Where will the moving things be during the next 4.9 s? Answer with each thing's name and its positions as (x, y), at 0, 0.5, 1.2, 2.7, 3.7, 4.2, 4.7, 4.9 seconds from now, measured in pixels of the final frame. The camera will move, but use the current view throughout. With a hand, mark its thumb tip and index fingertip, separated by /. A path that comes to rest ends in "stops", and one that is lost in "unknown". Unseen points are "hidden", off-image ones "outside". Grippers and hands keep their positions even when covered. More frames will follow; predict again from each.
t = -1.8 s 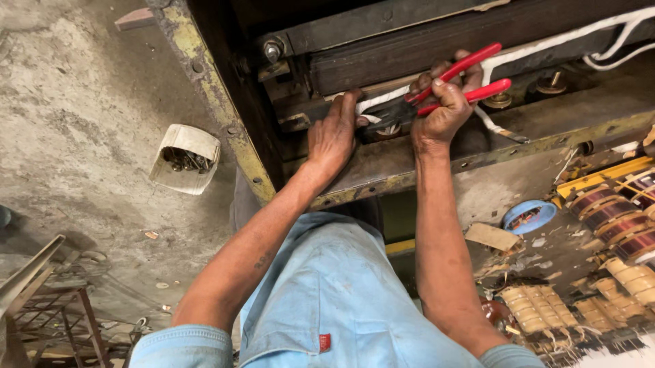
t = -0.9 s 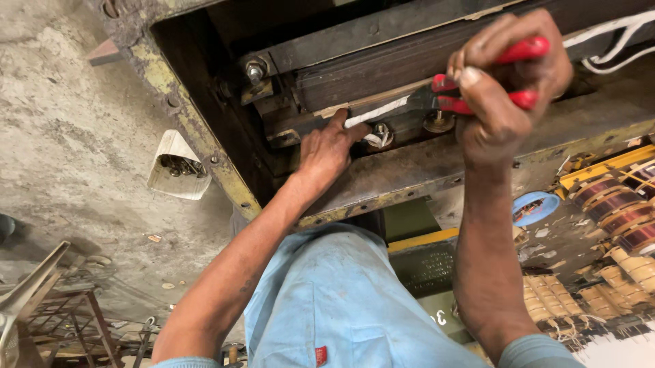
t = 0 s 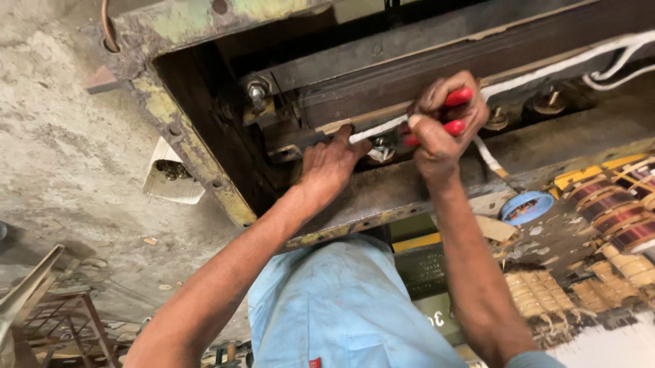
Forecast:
red-handled pliers: (428, 125) (451, 129) (435, 130) (433, 140) (417, 106) (420, 91) (386, 126) (411, 116)
left hand: (353, 158)/(367, 145) (349, 160)/(363, 149) (348, 163)/(363, 153) (350, 161)/(364, 150) (383, 154)/(381, 147) (374, 167)/(378, 154) (369, 177)/(372, 168) (358, 177)/(370, 148)
right hand: (427, 114)/(446, 98) (436, 130)/(456, 111) (433, 115)/(457, 109) (424, 132)/(447, 124) (411, 93)/(424, 89) (396, 91)/(415, 92) (394, 79)/(402, 89) (409, 87)/(417, 103)

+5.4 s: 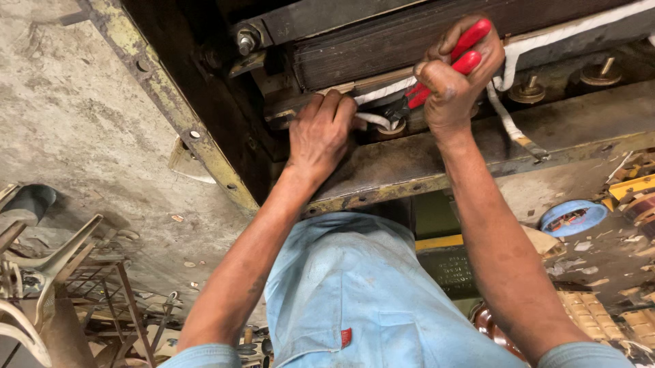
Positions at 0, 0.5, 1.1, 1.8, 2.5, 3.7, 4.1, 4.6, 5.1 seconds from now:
red-handled pliers: (425, 90) (461, 85) (457, 90) (452, 63) (475, 47) (478, 51) (466, 77) (456, 91) (507, 239)
left hand: (363, 120)/(348, 109) (356, 133)/(368, 120) (358, 136)/(368, 123) (374, 127)/(374, 121) (375, 129)/(376, 124) (371, 130)/(371, 120) (369, 132)/(372, 120) (372, 130)/(375, 120) (341, 121)/(356, 97)
right hand: (435, 67)/(457, 44) (470, 63)/(498, 52) (449, 82)/(478, 69) (416, 67)/(436, 55) (449, 54)/(475, 34) (426, 72)/(459, 46) (419, 94)/(446, 71) (422, 96)/(449, 84) (487, 245)/(521, 234)

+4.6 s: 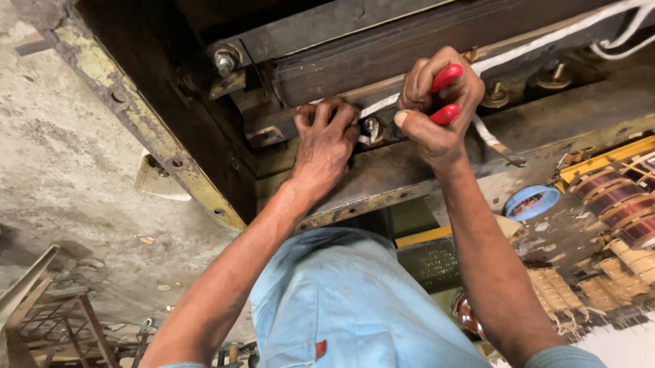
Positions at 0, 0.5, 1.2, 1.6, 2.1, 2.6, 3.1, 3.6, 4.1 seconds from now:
red-handled pliers: (432, 102) (492, 240) (497, 275) (447, 295) (479, 234) (568, 167) (631, 145) (538, 133) (544, 132)
white-taped lead wire with bare metal tip: (488, 138) (488, 138) (488, 138) (488, 138) (474, 89) (458, 55) (444, 57) (445, 46) (445, 45)
left hand: (352, 139)/(353, 129) (323, 133)/(336, 110) (478, 297)/(479, 241) (433, 318)/(432, 281) (463, 94)/(469, 64) (444, 51)/(450, 20) (435, 53)/(444, 32) (431, 43)/(449, 37) (449, 47)/(465, 29)
right hand: (401, 108)/(425, 96) (475, 246)/(504, 234) (542, 291)/(558, 253) (424, 298)/(469, 285) (461, 233)/(443, 238) (563, 173)/(534, 161) (622, 168)/(587, 131) (526, 152)/(520, 154) (535, 144)/(524, 148)

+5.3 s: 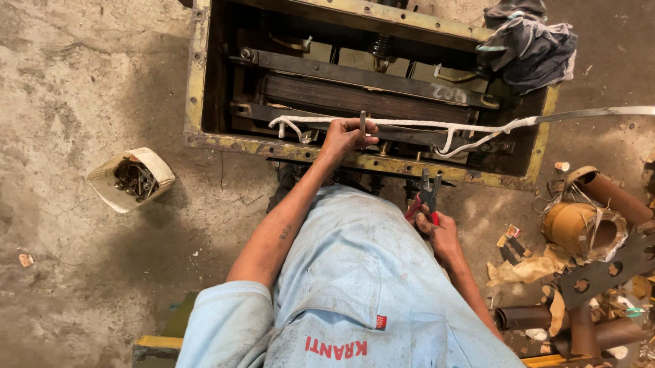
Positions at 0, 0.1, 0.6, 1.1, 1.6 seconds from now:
red-handled pliers: (425, 199) (426, 199) (448, 143) (415, 152) (408, 123)
left hand: (368, 130)/(374, 125) (364, 132)/(371, 122) (368, 128)/(374, 123) (369, 130)/(378, 125) (371, 119)/(374, 106)
right hand: (417, 215)/(414, 212) (417, 213)/(415, 211) (451, 151)/(425, 123) (405, 162)/(402, 165) (414, 136)/(414, 109)

